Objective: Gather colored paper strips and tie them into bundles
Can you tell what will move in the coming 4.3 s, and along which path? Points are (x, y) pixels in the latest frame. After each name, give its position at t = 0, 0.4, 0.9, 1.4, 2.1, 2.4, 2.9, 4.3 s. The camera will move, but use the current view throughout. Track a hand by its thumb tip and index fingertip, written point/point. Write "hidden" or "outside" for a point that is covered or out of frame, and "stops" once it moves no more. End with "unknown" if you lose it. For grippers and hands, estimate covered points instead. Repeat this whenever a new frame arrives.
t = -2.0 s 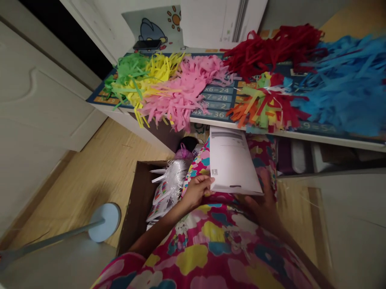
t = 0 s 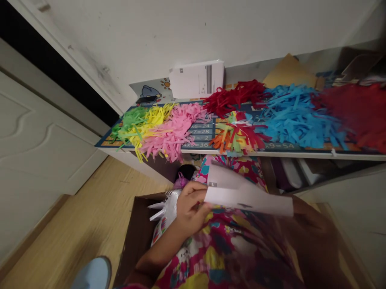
white printed card package: (241, 191) (231, 183) (228, 183) (228, 183) (227, 183) (226, 183) (224, 183) (222, 184)
left hand: (213, 202)/(217, 198) (219, 201)/(216, 202) (220, 204)/(215, 202) (221, 207)/(214, 203) (224, 208)/(218, 205) (224, 208)/(220, 206) (223, 207)/(212, 196) (219, 205)/(216, 202)
right hand: (272, 212)/(274, 207) (249, 203)/(255, 217) (244, 203)/(251, 211) (233, 202)/(235, 208) (233, 205)/(235, 208) (232, 204)/(234, 210) (230, 205)/(233, 211) (243, 211)/(247, 202)

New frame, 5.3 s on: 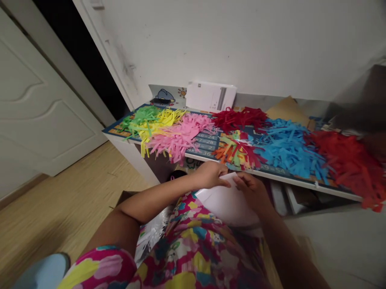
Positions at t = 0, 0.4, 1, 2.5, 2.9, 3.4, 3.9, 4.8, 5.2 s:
white printed card package: (232, 205) (242, 193) (237, 198) (223, 193) (222, 195) (222, 194) (223, 189) (232, 196) (231, 196)
left hand: (230, 187)/(219, 182) (231, 167)/(229, 159) (230, 171)/(229, 171) (207, 162)/(216, 169) (205, 164)/(210, 170) (207, 165)/(208, 170) (203, 165)/(200, 167) (214, 172)/(212, 173) (221, 177)/(215, 183)
right hand: (234, 178)/(231, 183) (264, 169)/(261, 176) (272, 179)/(261, 176) (253, 176)/(249, 180) (247, 175)/(240, 175) (245, 176)/(233, 176) (237, 177)/(227, 173) (247, 176)/(251, 193) (241, 175)/(248, 190)

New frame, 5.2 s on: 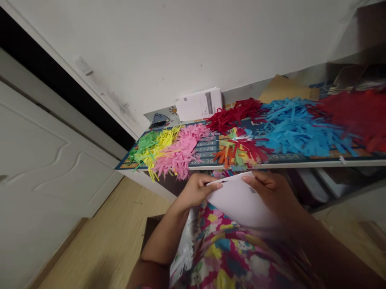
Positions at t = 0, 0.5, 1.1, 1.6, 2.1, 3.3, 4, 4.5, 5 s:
white printed card package: (240, 202) (242, 200) (235, 196) (232, 199) (234, 199) hidden hidden (315, 265) (225, 234)
tan cardboard sheet: (285, 89) (285, 89) (285, 89) (285, 89) (285, 89) (285, 89) (302, 66) (265, 175) (244, 190)
left hand: (223, 185)/(222, 191) (226, 182)/(222, 188) (219, 184)/(212, 193) (209, 189)/(210, 195) (216, 187)/(205, 198) unknown
right hand: (243, 177)/(257, 191) (248, 179)/(254, 193) (245, 195)/(243, 187) (247, 209)/(244, 204) (251, 194)/(249, 191) (313, 77)/(319, 76) (319, 41)/(321, 45) (306, 182)/(322, 197) (238, 195)/(233, 184)

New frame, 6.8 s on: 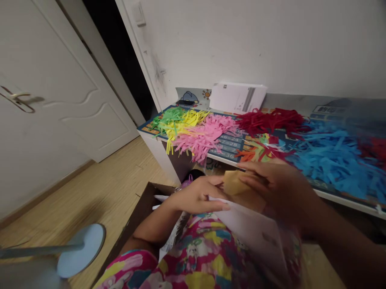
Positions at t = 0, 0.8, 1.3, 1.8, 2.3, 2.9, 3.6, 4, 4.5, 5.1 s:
white printed card package: (256, 237) (249, 229) (247, 225) (249, 222) (248, 217) (240, 192) (246, 182) (246, 181) (246, 183) (247, 214)
tan cardboard sheet: (240, 187) (227, 185) (222, 182) (221, 178) (222, 175) (216, 167) (220, 172) (221, 172) (219, 175) (252, 185)
left hand: (233, 209)/(231, 211) (226, 201)/(219, 206) (224, 199)/(218, 205) (225, 195)/(215, 201) (225, 190)/(217, 197) (220, 176)/(214, 185) (226, 179)/(225, 187) (228, 179)/(228, 186) (228, 183)/(226, 186) (219, 185)/(213, 189)
right hand: (242, 175)/(235, 168) (228, 175)/(222, 177) (234, 181)/(224, 181) (228, 181)/(225, 182) (226, 171)/(227, 173) (265, 175)/(272, 177) (231, 180)/(234, 186) (232, 179)/(235, 185) (232, 182)/(239, 194) (285, 195)/(288, 179)

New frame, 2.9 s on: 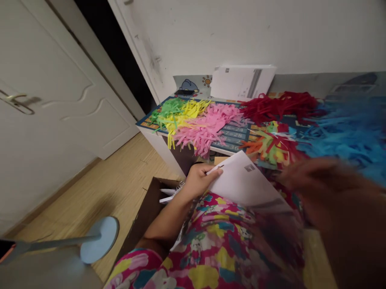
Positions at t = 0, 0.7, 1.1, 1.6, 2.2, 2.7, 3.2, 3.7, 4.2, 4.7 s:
white printed card package: (246, 187) (253, 175) (253, 175) (252, 177) (255, 210) (243, 195) (261, 197) (251, 162) (211, 150) (213, 143)
tan cardboard sheet: (220, 161) (223, 166) (224, 166) (222, 169) (257, 178) (350, 126) (381, 142) stops
multicolored paper strip bundle: (271, 144) (271, 144) (271, 144) (271, 144) (271, 144) (271, 144) (271, 144) (271, 144) (271, 144) (265, 140)
left hand: (224, 171)/(218, 180) (231, 174)/(230, 181) (233, 174)/(232, 180) (233, 177)/(231, 180) (224, 180)/(217, 184) (218, 176)/(212, 179) (233, 172)/(226, 175) (227, 166)/(221, 150) (219, 200)/(212, 154) (202, 129)/(196, 121)
right hand: (276, 170)/(284, 171) (236, 175)/(239, 180) (238, 173)/(241, 180) (237, 176)/(246, 188) (297, 189)/(300, 170) outside (304, 190)/(296, 173) (265, 160)/(261, 156) (213, 179)/(215, 148) (260, 135)/(278, 121)

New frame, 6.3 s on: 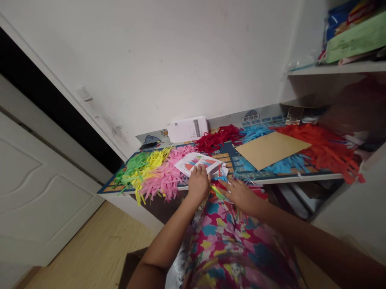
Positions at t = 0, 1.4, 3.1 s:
white printed card package: (199, 165) (206, 167) (214, 192)
left hand: (207, 173)/(203, 165) (214, 178)/(212, 168) (186, 188)/(192, 187)
right hand: (230, 192)/(216, 187) (230, 196)/(223, 184) (246, 203)/(238, 191)

